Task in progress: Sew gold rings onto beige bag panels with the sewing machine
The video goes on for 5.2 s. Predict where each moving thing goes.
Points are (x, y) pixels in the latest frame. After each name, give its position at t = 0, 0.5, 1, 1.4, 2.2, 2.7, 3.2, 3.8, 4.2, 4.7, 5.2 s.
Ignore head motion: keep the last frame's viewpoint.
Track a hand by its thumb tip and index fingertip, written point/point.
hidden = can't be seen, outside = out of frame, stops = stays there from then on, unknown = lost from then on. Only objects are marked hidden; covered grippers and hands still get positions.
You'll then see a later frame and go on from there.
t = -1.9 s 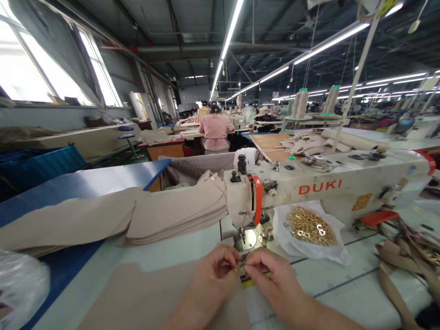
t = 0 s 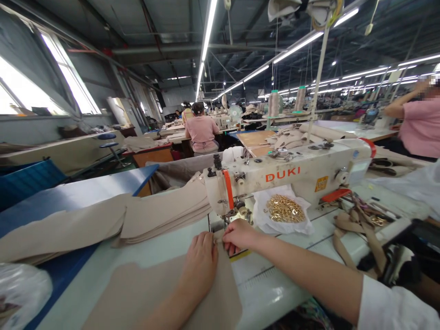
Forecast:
beige bag panel: (168, 293) (167, 296) (171, 293) (168, 293) (173, 280) (172, 281) (172, 283) (167, 289) (179, 276) (183, 263) (183, 260)
small beige fabric tab: (219, 237) (220, 236) (223, 234) (226, 246) (223, 242) (224, 242) (224, 243) (222, 242) (227, 233) (229, 228) (229, 226)
left hand: (212, 246)/(218, 242) (219, 243)/(223, 250) (219, 242)/(222, 250) (220, 243)/(224, 248) (222, 240)/(226, 246) (223, 240)/(225, 246) (224, 240)/(226, 247) (220, 244)/(226, 246) (227, 236)/(232, 238) (227, 229)/(233, 228) (227, 228)/(232, 228)
right hand: (217, 243)/(221, 246) (225, 242)/(224, 243) (230, 236)/(227, 242) (240, 273)/(234, 271) (228, 269)/(229, 268) (228, 267)/(229, 267) (228, 263)/(228, 263) (228, 259)/(226, 256) (234, 249)/(233, 247) (235, 241)/(232, 240) (235, 240)/(231, 239)

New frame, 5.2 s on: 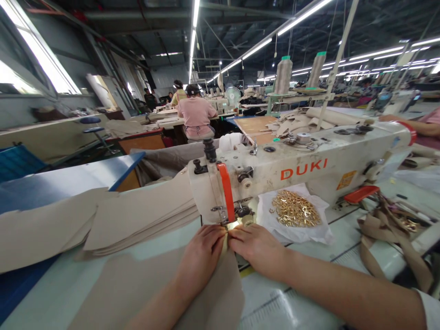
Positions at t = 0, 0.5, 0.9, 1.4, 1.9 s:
beige bag panel: (165, 284) (155, 300) (156, 302) (159, 296) (155, 304)
left hand: (224, 236)/(231, 235) (223, 245)/(229, 235) stops
right hand: (234, 251)/(229, 249) (234, 259)/(232, 257) (234, 259)/(235, 257) (235, 254)/(233, 252) (235, 255)/(233, 252)

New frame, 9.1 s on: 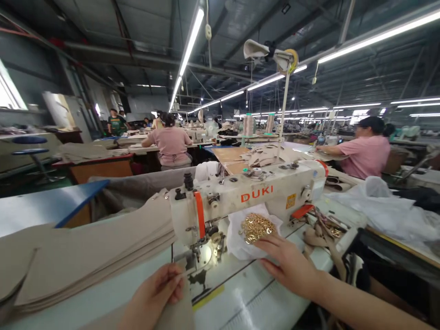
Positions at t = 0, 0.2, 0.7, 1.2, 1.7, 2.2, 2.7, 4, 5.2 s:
small beige fabric tab: (187, 273) (188, 270) (192, 271) (189, 273) (196, 279) (194, 280) (194, 292) (182, 293) (183, 288)
gold ring: hidden hidden hidden hidden (229, 261) (201, 275) (196, 292) (184, 289) (188, 285)
left hand: (187, 276)/(183, 284) (186, 274)/(185, 280) (187, 278)/(189, 277) (185, 279)/(188, 279) (190, 282)/(194, 285) (189, 285)/(193, 289) (191, 295)/(192, 295) (185, 295)/(182, 294) (184, 289)/(177, 293)
right hand: (263, 263)/(252, 250) (244, 266)/(241, 252) (243, 234)/(243, 239) unknown

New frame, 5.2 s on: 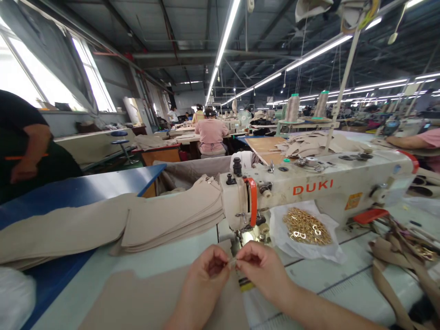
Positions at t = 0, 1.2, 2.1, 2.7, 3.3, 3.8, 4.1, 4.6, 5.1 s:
beige bag panel: (165, 304) outside (173, 329) (175, 324) (175, 318) (175, 317) (175, 317) stops
small beige fabric tab: (232, 263) (231, 256) (237, 254) (240, 268) stops
gold ring: (236, 262) (239, 255) (242, 254) hidden hidden hidden hidden hidden hidden
left hand: (233, 265)/(227, 266) (221, 267)/(228, 264) (232, 264)/(237, 274) (234, 263)/(238, 271) (235, 263)/(239, 271) stops
right hand: (238, 266)/(238, 265) (234, 265)/(239, 269) (243, 255)/(241, 265) (246, 292)/(246, 286) (243, 288)/(240, 283) (243, 293)/(242, 290) stops

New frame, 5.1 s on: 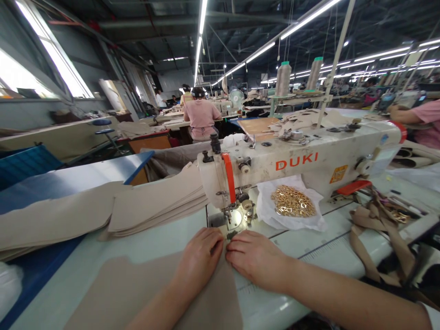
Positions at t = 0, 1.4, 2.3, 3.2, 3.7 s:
beige bag panel: (164, 291) (171, 277) (178, 257) (174, 265) (175, 254)
small beige fabric tab: (225, 242) (228, 229) (228, 221) stops
left hand: (222, 239)/(226, 245) (227, 235)/(233, 234) (227, 222)/(232, 222) (225, 231)/(231, 223) (225, 228)/(231, 221)
right hand: (229, 265)/(230, 264) (233, 248)/(234, 247) (235, 234)/(233, 233) (235, 245)/(235, 244) (234, 241)/(234, 240)

